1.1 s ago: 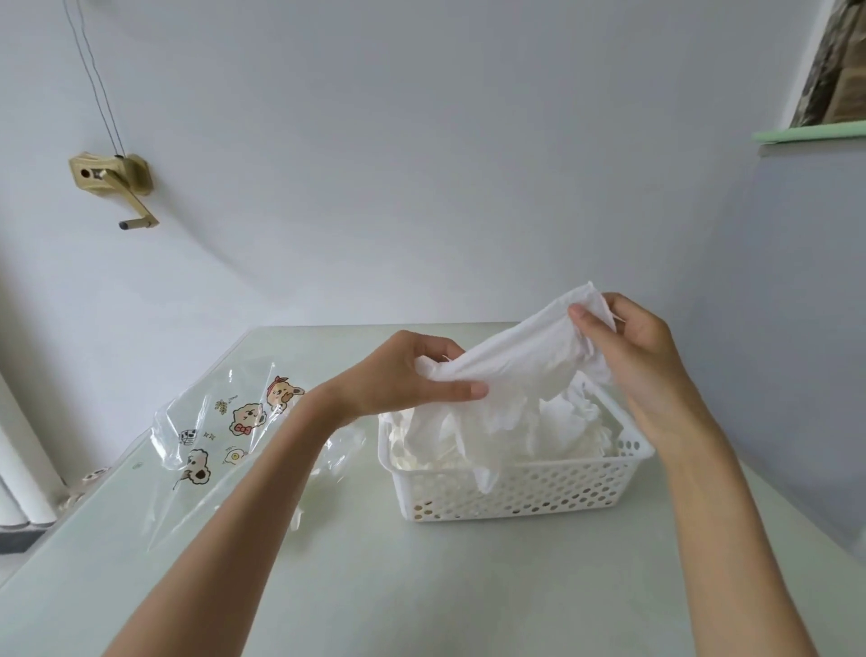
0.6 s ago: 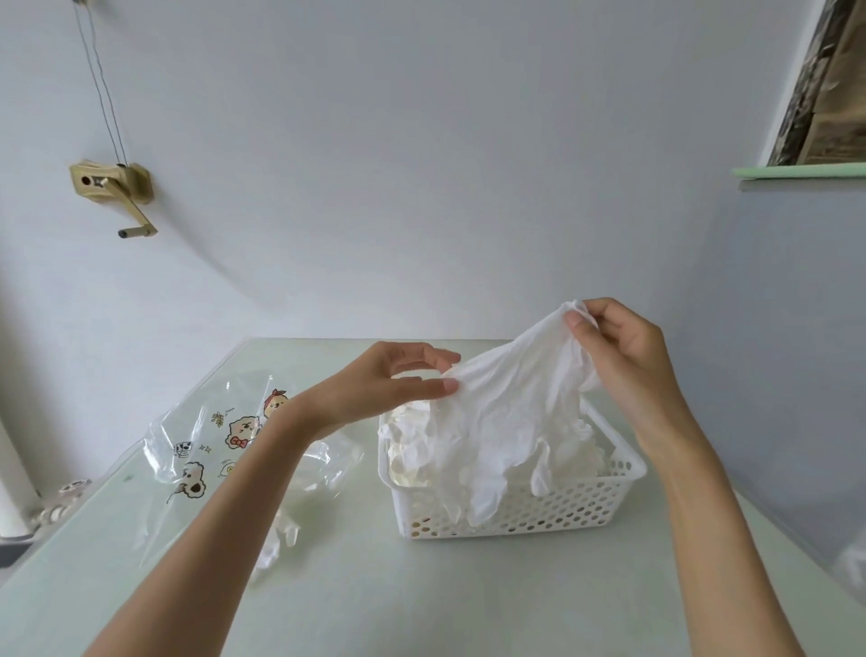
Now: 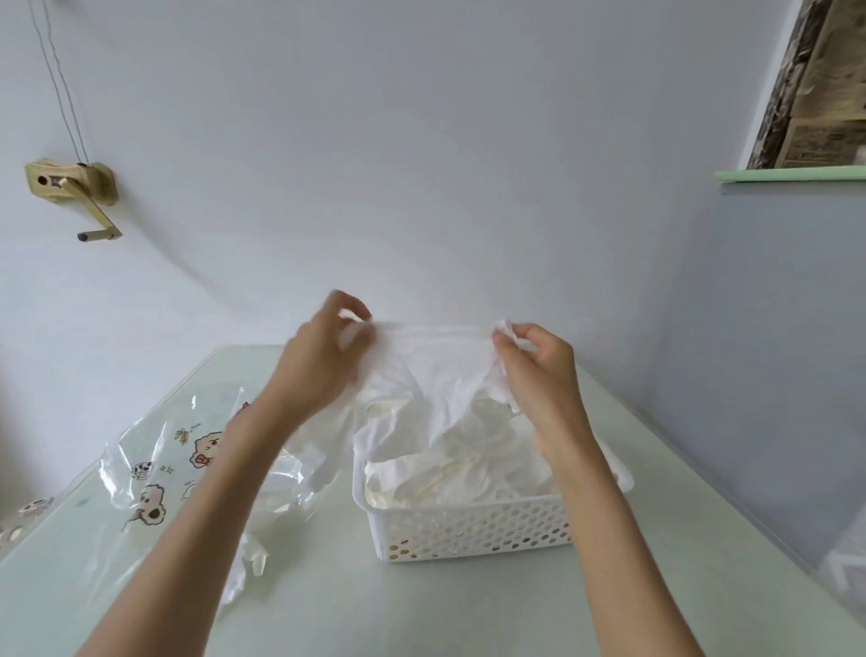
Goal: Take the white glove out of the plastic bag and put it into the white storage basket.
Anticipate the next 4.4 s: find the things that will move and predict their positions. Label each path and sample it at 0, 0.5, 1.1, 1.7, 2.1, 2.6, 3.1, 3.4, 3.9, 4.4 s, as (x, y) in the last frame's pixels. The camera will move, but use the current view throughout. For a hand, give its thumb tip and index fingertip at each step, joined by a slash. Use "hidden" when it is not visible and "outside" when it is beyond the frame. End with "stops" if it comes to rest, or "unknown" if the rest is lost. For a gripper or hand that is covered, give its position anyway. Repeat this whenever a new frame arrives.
white glove: (430, 379) (479, 443) (465, 449) (417, 471) (417, 471) (417, 471) hidden hidden hidden hidden
white glove: (244, 562) (244, 562) (244, 562) (244, 562) (244, 562) (203, 508) (333, 463) (372, 474) (419, 416) (400, 399)
clear plastic bag with cartoon bears: (176, 481) (176, 481) (176, 481) (176, 481) (176, 481) (163, 462) (210, 486) (170, 523) (216, 522) (216, 522)
left hand: (370, 322)/(366, 319) (446, 388)/(429, 370) (450, 486)/(437, 423) (374, 458)/(383, 412) (191, 562)/(196, 492) (205, 493)/(201, 517) (285, 541)/(296, 509) (307, 484)/(286, 478) (386, 387)/(394, 432) (385, 295)/(405, 319)
right hand: (497, 327)/(490, 343) (538, 391)/(549, 397) (492, 467)/(497, 428) (457, 488)/(472, 487) (257, 505)/(277, 521) (257, 447)/(257, 458) (387, 363)/(379, 376) (400, 345)/(393, 359) (471, 315)/(440, 325) (398, 357)/(401, 308)

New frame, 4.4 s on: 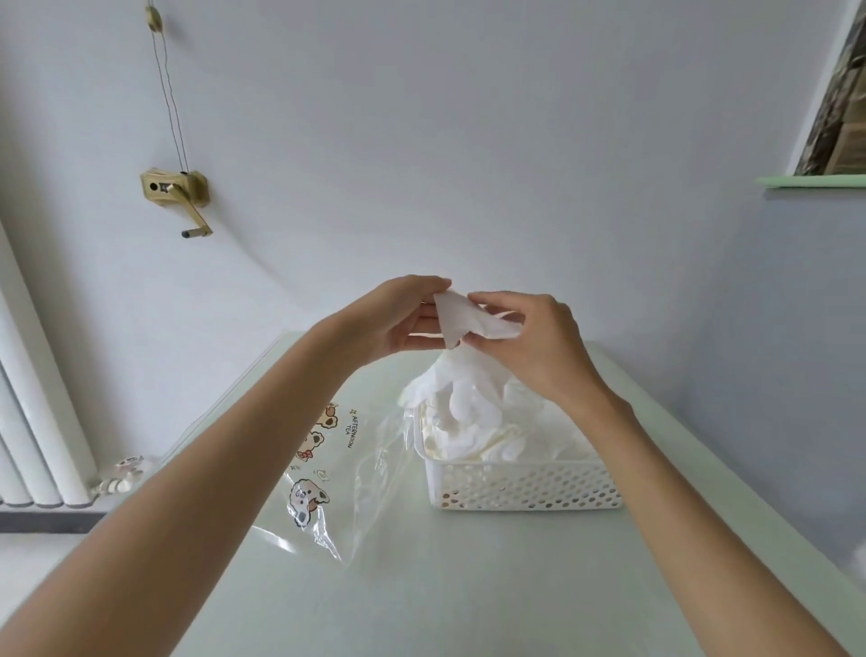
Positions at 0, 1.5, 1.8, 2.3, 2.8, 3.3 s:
white glove: (463, 366) (510, 421) (513, 420) (506, 426) (576, 398) (527, 419)
left hand: (451, 285)/(467, 304) (481, 376)/(462, 379) (488, 372)/(471, 371) (485, 407)/(486, 380) (580, 438)/(579, 435) (538, 452)/(513, 451)
right hand: (461, 334)/(464, 296) (559, 378)/(557, 391) (573, 379)/(579, 384) (539, 408)/(531, 388) (592, 412)/(575, 439) (552, 433)/(543, 408)

